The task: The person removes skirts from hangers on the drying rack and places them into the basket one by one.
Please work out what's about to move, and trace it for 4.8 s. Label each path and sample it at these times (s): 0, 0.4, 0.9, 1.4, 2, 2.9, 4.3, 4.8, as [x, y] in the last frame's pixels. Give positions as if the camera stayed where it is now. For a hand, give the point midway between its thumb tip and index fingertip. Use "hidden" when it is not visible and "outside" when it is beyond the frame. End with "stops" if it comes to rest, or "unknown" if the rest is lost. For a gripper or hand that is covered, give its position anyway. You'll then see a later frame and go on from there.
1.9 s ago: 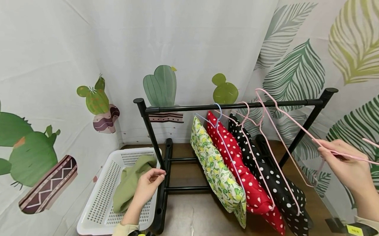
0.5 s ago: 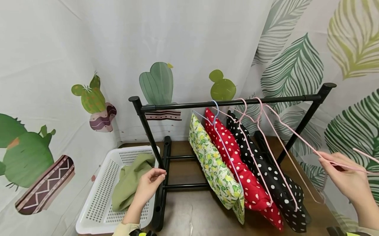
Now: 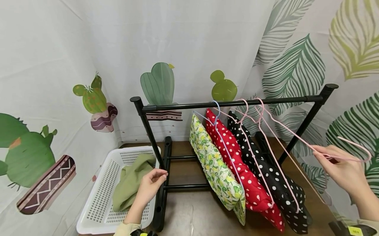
pink wire hanger: [308, 146] [304, 142] [301, 136] [294, 130] [285, 124] [276, 121] [271, 124] [270, 124]
left hand: [167, 175] [168, 176] [168, 176] [171, 177] [175, 178] [176, 179] [178, 177] [178, 177]
right hand: [315, 150] [312, 146] [309, 138] [299, 131] [287, 123] [277, 120] [271, 124] [273, 126]

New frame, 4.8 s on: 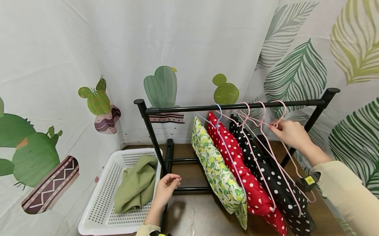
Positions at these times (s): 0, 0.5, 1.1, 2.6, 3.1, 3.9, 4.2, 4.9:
right hand: [275, 129] [277, 126] [284, 128] [255, 128] [243, 128] [233, 127] [229, 127] [221, 129]

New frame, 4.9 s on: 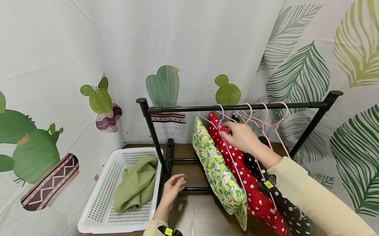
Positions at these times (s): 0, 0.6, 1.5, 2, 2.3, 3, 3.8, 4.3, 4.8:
blue wire hanger: [219, 130] [219, 129] [218, 128] [219, 128] [219, 127] [218, 126] [214, 127] [213, 126] [211, 126]
left hand: [184, 177] [185, 178] [186, 179] [187, 179] [189, 178] [191, 179] [192, 178] [192, 176] [193, 175]
right hand: [223, 129] [220, 130] [218, 130] [217, 128] [218, 127] [218, 126] [213, 128] [212, 126] [208, 127]

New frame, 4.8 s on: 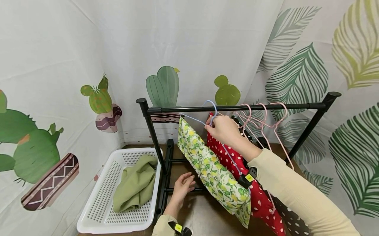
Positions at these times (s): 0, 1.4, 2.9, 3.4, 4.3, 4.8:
lemon print skirt: [214, 172] [210, 173] [210, 173] [209, 174] [206, 174] [202, 174]
left hand: [193, 175] [195, 171] [195, 174] [191, 175] [183, 174] [178, 173]

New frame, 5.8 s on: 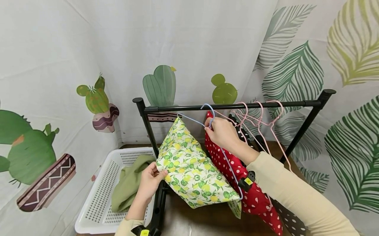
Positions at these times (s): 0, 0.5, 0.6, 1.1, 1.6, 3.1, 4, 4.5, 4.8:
lemon print skirt: [195, 170] [193, 169] [192, 169] [190, 167] [190, 166] stops
left hand: [167, 170] [164, 171] [163, 172] [159, 171] [153, 171] [147, 171] [140, 167] [139, 160] [145, 162]

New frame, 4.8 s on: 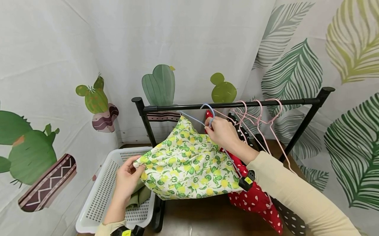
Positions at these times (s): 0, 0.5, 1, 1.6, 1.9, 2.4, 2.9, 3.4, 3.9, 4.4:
lemon print skirt: [187, 164] [187, 164] [185, 163] [182, 161] [174, 161] [164, 162] [154, 162] [136, 164] [113, 166] [117, 170]
left hand: [145, 162] [147, 163] [143, 161] [132, 156] [127, 153] [121, 145] [110, 140] [92, 136] [77, 136] [88, 140]

